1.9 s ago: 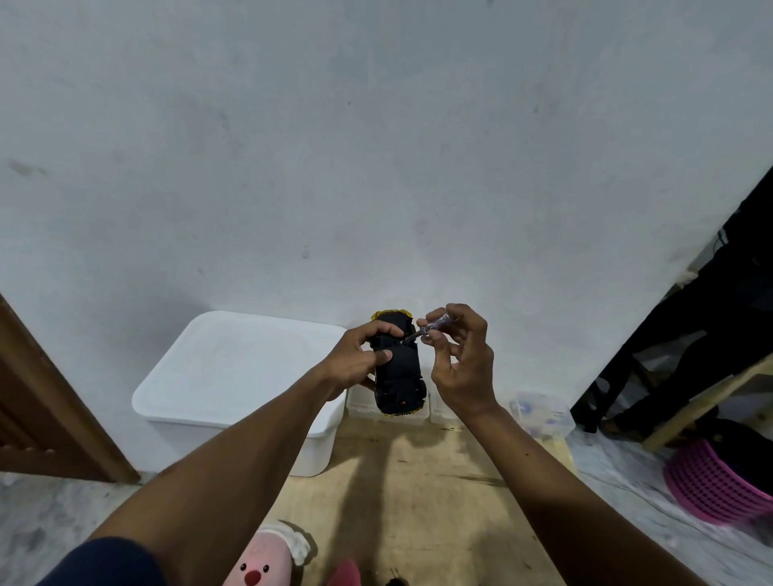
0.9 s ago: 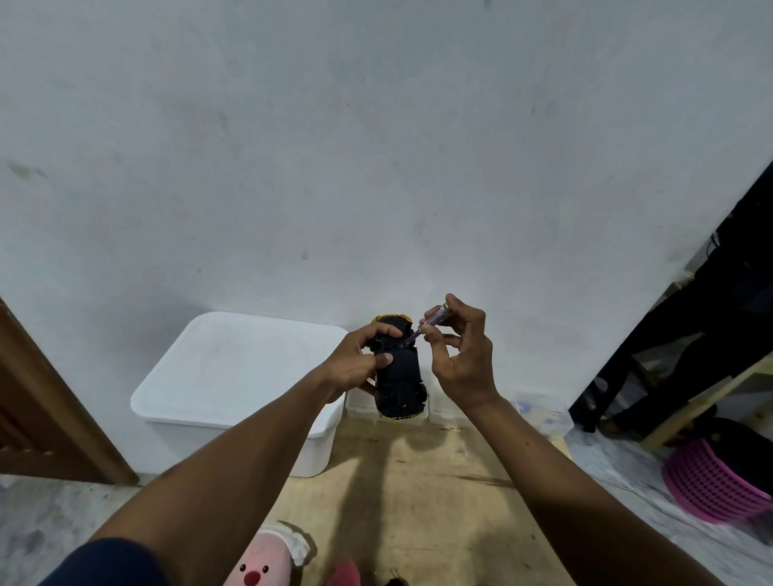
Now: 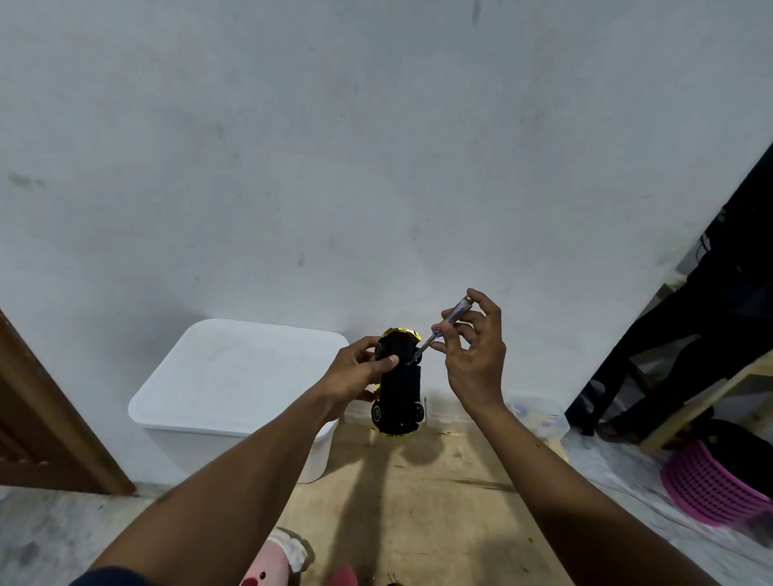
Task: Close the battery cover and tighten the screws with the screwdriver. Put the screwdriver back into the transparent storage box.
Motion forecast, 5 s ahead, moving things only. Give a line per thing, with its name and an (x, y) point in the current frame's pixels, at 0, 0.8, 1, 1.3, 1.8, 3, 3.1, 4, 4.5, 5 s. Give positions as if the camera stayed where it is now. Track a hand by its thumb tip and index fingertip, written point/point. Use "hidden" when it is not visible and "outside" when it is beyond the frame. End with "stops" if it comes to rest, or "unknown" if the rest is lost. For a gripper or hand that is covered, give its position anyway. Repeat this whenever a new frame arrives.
gold toy car: (397, 382) (415, 388) (415, 394) (410, 395) (406, 421) (386, 496) (380, 498) (379, 491) stops
small screwdriver: (443, 325) (454, 325) (458, 332) (463, 334) (469, 378) (464, 421) (449, 401) (395, 409) (416, 394) hidden
transparent box lid: hidden hidden hidden hidden hidden (389, 401) (389, 401) (389, 404) (393, 388) (396, 387)
left hand: (398, 358)/(396, 349) (405, 385)/(406, 353) (408, 388)/(408, 354) (412, 389)/(417, 354) (418, 402)/(406, 375) (401, 460)/(393, 453) (394, 442)/(387, 434) (374, 416)/(378, 398) (368, 413)/(377, 400) (378, 392)/(385, 382)
right hand: (444, 323)/(467, 293) (456, 322)/(478, 294) (459, 327)/(482, 300) (461, 331)/(486, 305) (468, 370)/(479, 342) (458, 411)/(455, 383) (449, 407)/(441, 387) (403, 430)/(398, 399) (414, 405)/(412, 389) (389, 421)/(377, 415)

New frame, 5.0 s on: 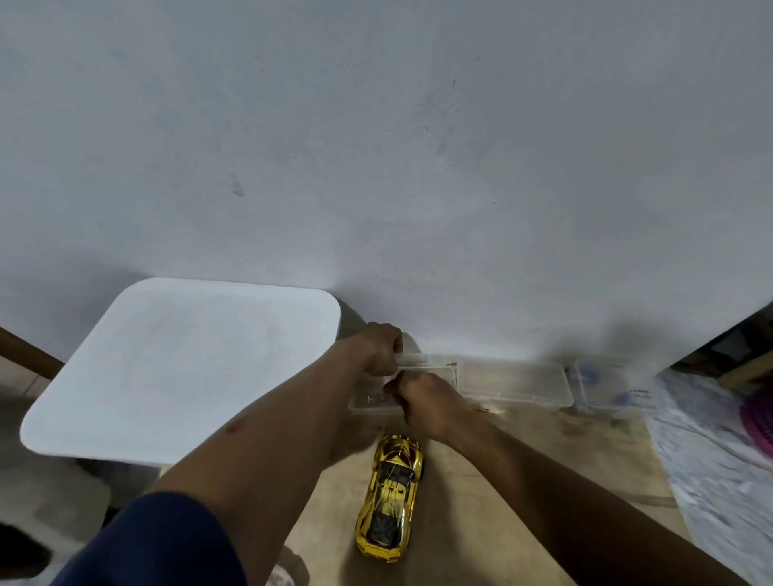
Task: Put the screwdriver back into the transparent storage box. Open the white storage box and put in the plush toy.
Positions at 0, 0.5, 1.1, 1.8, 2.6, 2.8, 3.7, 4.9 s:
transparent box lid: (412, 359) (415, 366) (408, 380) stops
white storage box lid: (187, 367) (187, 367) (187, 367) (187, 367) (187, 367) (195, 370) (186, 349) (576, 558)
left hand: (387, 366)/(398, 350) (387, 386)/(399, 361) (377, 393)/(388, 369) (419, 398)/(412, 364) (135, 363)/(104, 338) (112, 358)/(89, 359) (50, 326)/(45, 331) (489, 521)/(461, 503)
right hand: (404, 404)/(387, 393) (407, 396)/(398, 391) (431, 401)/(418, 373) (462, 390)/(456, 369) (308, 367)/(347, 339) (299, 354)/(325, 357) (286, 328)/(331, 340) (668, 539)/(700, 540)

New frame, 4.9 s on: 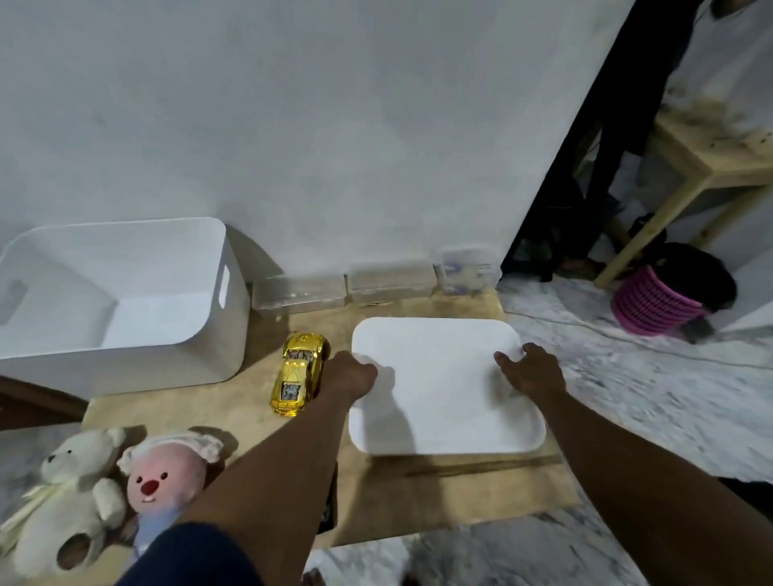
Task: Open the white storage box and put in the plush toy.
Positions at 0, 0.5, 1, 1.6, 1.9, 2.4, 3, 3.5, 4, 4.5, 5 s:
white teddy bear: (66, 505) (66, 505) (66, 505) (102, 492) outside outside (94, 322) (100, 325) stops
pink plush doll in blue outfit: (165, 486) (165, 486) (165, 486) (167, 503) (123, 466) (105, 267) (185, 310) (198, 313) stops
pink fish plush: (271, 474) (271, 474) (271, 474) (271, 474) (271, 474) (271, 474) (271, 474) (271, 474) (268, 497) (243, 451) (47, 277)
black remote control: (330, 501) (330, 501) (330, 501) (330, 501) (330, 501) (330, 501) (330, 501) (330, 501) (321, 493) (302, 439) (139, 250)
left hand: (371, 366)/(355, 365) (366, 370)/(352, 363) (146, 404)/(152, 401) (98, 492)/(67, 456) outside outside (71, 282)/(46, 249) (94, 301)/(99, 294) (247, 443)/(245, 422) (241, 463)/(230, 419) (44, 272)/(26, 239)
right hand: (498, 353)/(524, 353) (498, 349)/(516, 337) (265, 397)/(262, 389) (85, 498)/(170, 433) (44, 470)/(103, 403) (31, 242)/(91, 193) (134, 264)/(167, 243) (152, 263)/(153, 266) (287, 472)/(306, 435) (248, 449)/(268, 411) (105, 273)/(120, 244)

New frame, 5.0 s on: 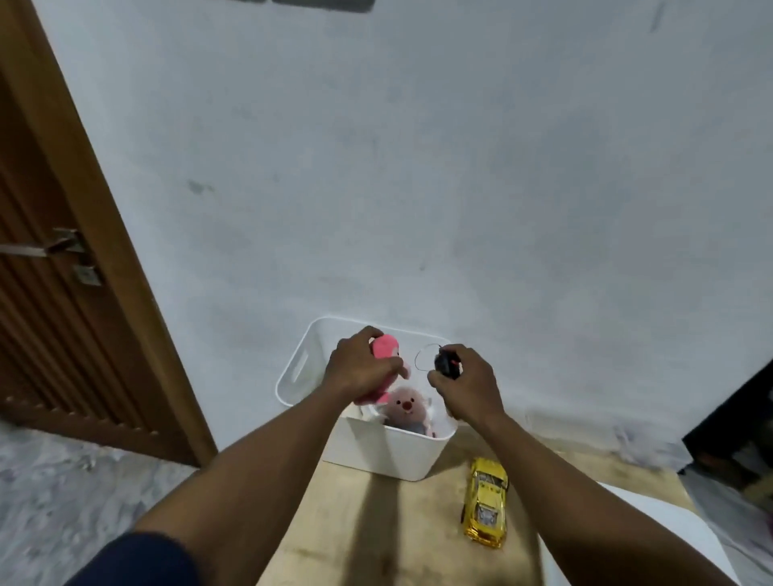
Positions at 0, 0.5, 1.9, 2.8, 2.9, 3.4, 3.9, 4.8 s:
white storage box lid: (658, 532) (658, 532) (669, 572) (676, 519) (665, 487) (469, 372) (368, 368) (374, 375)
pink fish plush: (383, 366) (356, 380) (386, 383) (386, 383) (386, 383) hidden hidden hidden
black remote control: (447, 364) (409, 382) (399, 393) (399, 393) (399, 393) hidden hidden hidden
left hand: (412, 369)/(393, 341) (371, 364)/(356, 340) (577, 493)/(563, 482) (561, 459)/(560, 456) (552, 428)/(554, 425) (379, 322)/(380, 318) (290, 332)/(292, 335) (301, 338)/(310, 340)
right hand: (431, 376)/(437, 357) (394, 369)/(413, 346) (730, 545)/(725, 533) (750, 505)/(760, 520) (742, 473)/(752, 484) (540, 353)/(551, 363) (436, 346)/(457, 351) (457, 361)/(459, 364)

